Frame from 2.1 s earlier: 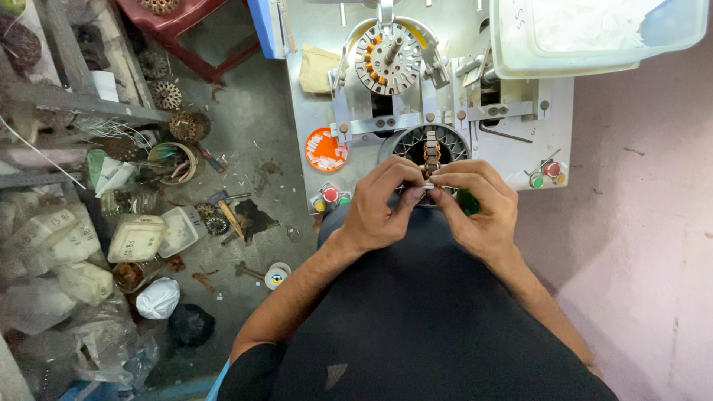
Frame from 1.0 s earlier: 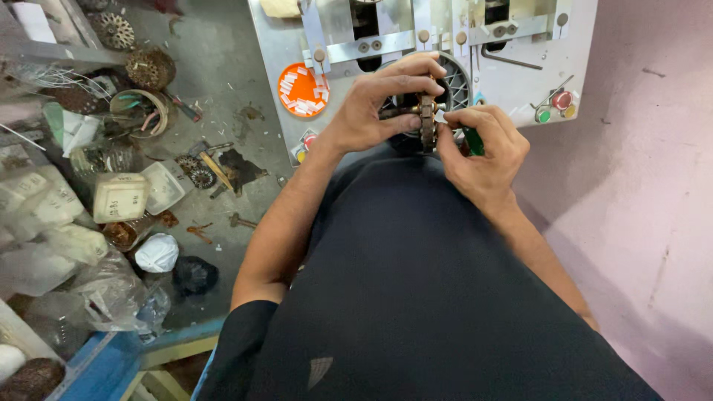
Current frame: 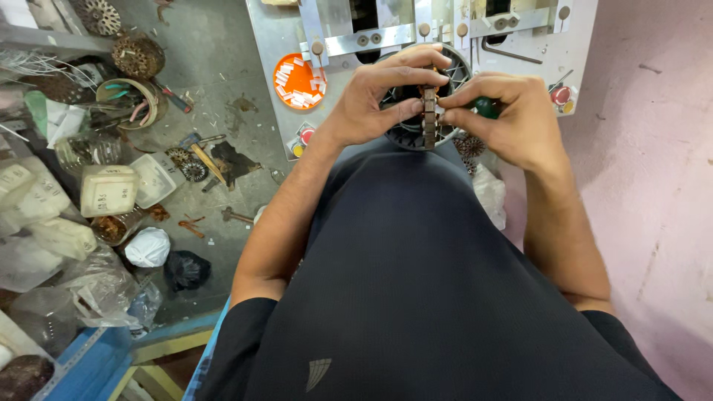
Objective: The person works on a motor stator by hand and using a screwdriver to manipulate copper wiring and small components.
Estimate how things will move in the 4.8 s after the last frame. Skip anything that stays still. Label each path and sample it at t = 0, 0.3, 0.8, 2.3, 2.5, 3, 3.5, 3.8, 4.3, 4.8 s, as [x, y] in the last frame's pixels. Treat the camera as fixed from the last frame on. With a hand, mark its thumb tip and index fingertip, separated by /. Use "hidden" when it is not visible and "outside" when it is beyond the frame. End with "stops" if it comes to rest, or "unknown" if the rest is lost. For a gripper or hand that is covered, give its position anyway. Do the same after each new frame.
green-handled screwdriver: [486, 108] [481, 95] [471, 97] [474, 155] [479, 119] [511, 87] [567, 114] [542, 106] [522, 118] [515, 120]
left hand: [425, 111]/[441, 82] [425, 118]/[442, 80] [422, 111]/[434, 78] [424, 113]/[444, 80] [422, 114]/[439, 81] [425, 106]/[441, 79] [351, 77]/[344, 72] [301, 67]/[294, 60] [287, 80]/[284, 74] [299, 70]/[298, 60]
right hand: [446, 115]/[446, 98] [443, 112]/[447, 97] [443, 106]/[447, 93] [453, 130]/[501, 158] [456, 117]/[505, 118] [478, 87]/[535, 64] [516, 103]/[588, 100] [511, 99]/[571, 89] [509, 100]/[504, 84] [493, 103]/[486, 88]

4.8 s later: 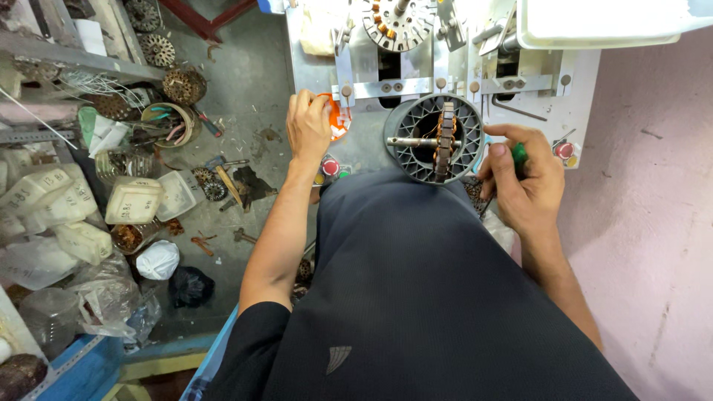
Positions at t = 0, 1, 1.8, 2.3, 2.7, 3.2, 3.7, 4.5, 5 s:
green-handled screwdriver: [516, 159] [471, 178] [486, 183] [492, 182] [492, 181] [485, 178] [488, 167] [496, 153] [521, 154]
small white insulation piece: hidden hidden [454, 168] [459, 160] [461, 153] [455, 150] hidden hidden hidden
left hand: [327, 108]/[326, 99] [440, 166]/[441, 160] [446, 170]/[446, 160] [441, 155]/[464, 118] [449, 157]/[462, 129] [445, 145]/[458, 129] [446, 148]/[459, 131] [440, 158]/[458, 128] [457, 189]/[467, 105]
right hand: [496, 143]/[491, 131] [454, 168]/[463, 160] [455, 171]/[464, 161] [462, 164]/[470, 158] [463, 158]/[471, 154] [457, 155]/[464, 150] [462, 160]/[464, 153] [459, 160]/[467, 148] [529, 146]/[546, 128]

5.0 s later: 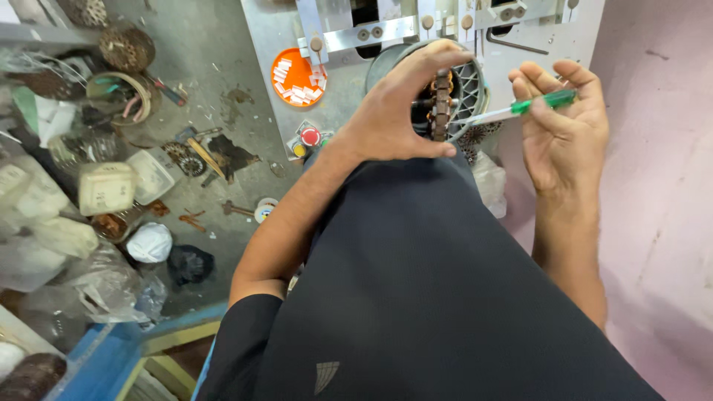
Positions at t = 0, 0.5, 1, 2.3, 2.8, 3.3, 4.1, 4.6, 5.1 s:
green-handled screwdriver: [528, 106] [516, 142] [488, 149] [638, 129] [644, 137] [615, 133] [524, 136] [496, 152] [486, 153]
small white insulation piece: hidden hidden hidden hidden hidden [284, 73] [330, 90] [442, 140] [444, 140]
left hand: [454, 156]/[464, 54] [434, 111]/[454, 61] [428, 116]/[447, 81] [356, 73]/[348, 46] [282, 79]/[274, 68] [292, 76]/[283, 73] [334, 95]/[321, 88] [428, 143]/[433, 131] [437, 141]/[434, 129]
right hand: [538, 96]/[559, 71] [485, 129]/[563, 139] [464, 127]/[512, 157] [594, 106]/[673, 128] [633, 109]/[663, 104] [603, 107]/[676, 109] [496, 121]/[489, 112] [447, 139]/[457, 127] [453, 136]/[456, 131]

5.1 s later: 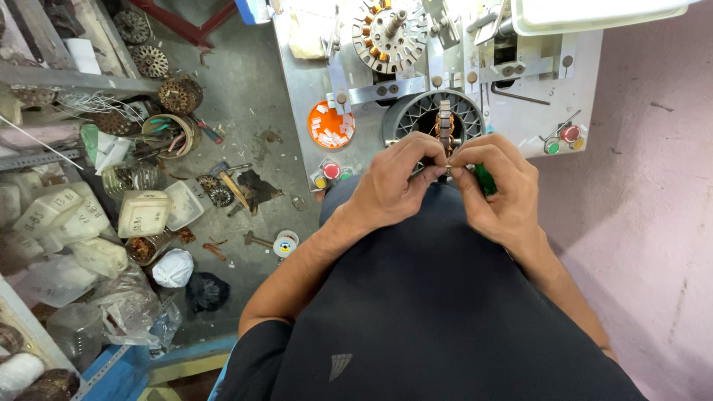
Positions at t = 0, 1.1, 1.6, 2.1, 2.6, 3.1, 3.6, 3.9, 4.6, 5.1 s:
copper-wound stator with shaft: [444, 128] [448, 134] [445, 142] [445, 143] [444, 144] [443, 143] [438, 147] stops
green-handled screwdriver: [485, 179] [497, 172] [492, 173] [490, 171] [486, 172] [478, 158] [490, 138] [489, 138] [493, 146] [479, 138]
small white insulation piece: [448, 168] [462, 150] [459, 151] [458, 149] [454, 145] hidden hidden hidden hidden hidden
left hand: [443, 170]/[439, 158] [449, 156]/[448, 129] [433, 146]/[452, 103] [439, 154]/[458, 113] [440, 152]/[453, 123] [436, 142]/[452, 123] [434, 152]/[450, 121] [434, 158]/[450, 126] [426, 152]/[449, 122] [434, 145]/[448, 111]
right hand: [456, 165]/[458, 160] [465, 154]/[475, 144] [463, 155]/[472, 147] [462, 153]/[470, 146] [457, 151]/[464, 145] [455, 147]/[458, 143] [453, 150]/[457, 138] [451, 151]/[460, 141] [457, 157]/[462, 141] [455, 145]/[459, 120]

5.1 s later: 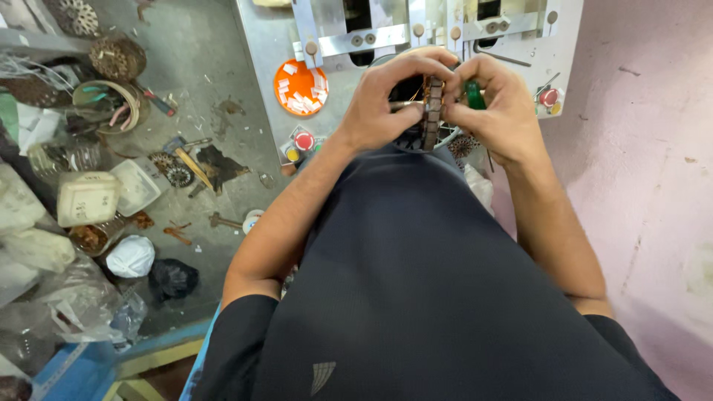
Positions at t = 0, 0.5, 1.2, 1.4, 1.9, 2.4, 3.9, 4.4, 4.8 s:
copper-wound stator with shaft: [433, 108] [454, 99] [458, 102] [462, 101] [450, 105] [445, 94] stops
green-handled screwdriver: [476, 99] [533, 109] [488, 128] [500, 114] [511, 70] [606, 112] [461, 141] [487, 160] [471, 152]
left hand: [428, 107]/[446, 67] [449, 151]/[462, 59] [427, 121]/[445, 86] [427, 116]/[447, 84] [423, 108]/[443, 85] [363, 90]/[359, 64] [429, 139]/[425, 121] [426, 141]/[429, 135] [434, 136]/[442, 126]
right hand: [449, 108]/[455, 79] [517, 107]/[575, 88] [463, 122]/[508, 135] [473, 111]/[531, 108] [480, 87]/[528, 61] [547, 102]/[636, 102] [433, 138]/[430, 130] [443, 141]/[452, 129] [451, 136]/[458, 128]

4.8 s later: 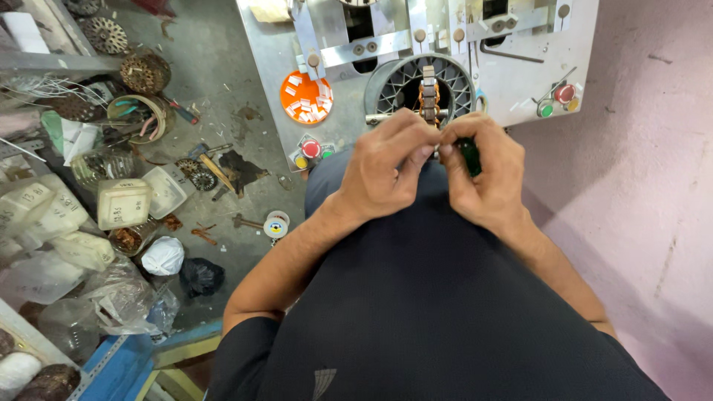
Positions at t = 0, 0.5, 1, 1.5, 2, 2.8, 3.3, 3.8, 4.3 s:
copper-wound stator with shaft: [429, 102] [434, 117] [432, 119] [431, 119] [428, 123] [422, 124] [430, 123] stops
green-handled screwdriver: [469, 157] [485, 149] [466, 152] [460, 147] [489, 120] [474, 123] [536, 120] [481, 165] [489, 133]
small white insulation piece: [438, 141] [449, 125] [442, 124] [442, 123] [444, 125] hidden hidden hidden hidden
left hand: [429, 143]/[435, 134] [427, 127]/[446, 88] [429, 129]/[441, 98] [427, 121]/[441, 97] [425, 128]/[441, 94] [419, 129]/[434, 99] [446, 160]/[452, 80] [427, 122]/[444, 85] [427, 124]/[442, 94]
right hand: [448, 142]/[454, 134] [455, 130]/[463, 124] [446, 128]/[451, 123] [445, 130]/[449, 128] [450, 128]/[451, 114] [450, 124]/[454, 115] [531, 120]/[563, 106] [459, 146]/[510, 164] [463, 129]/[513, 134]

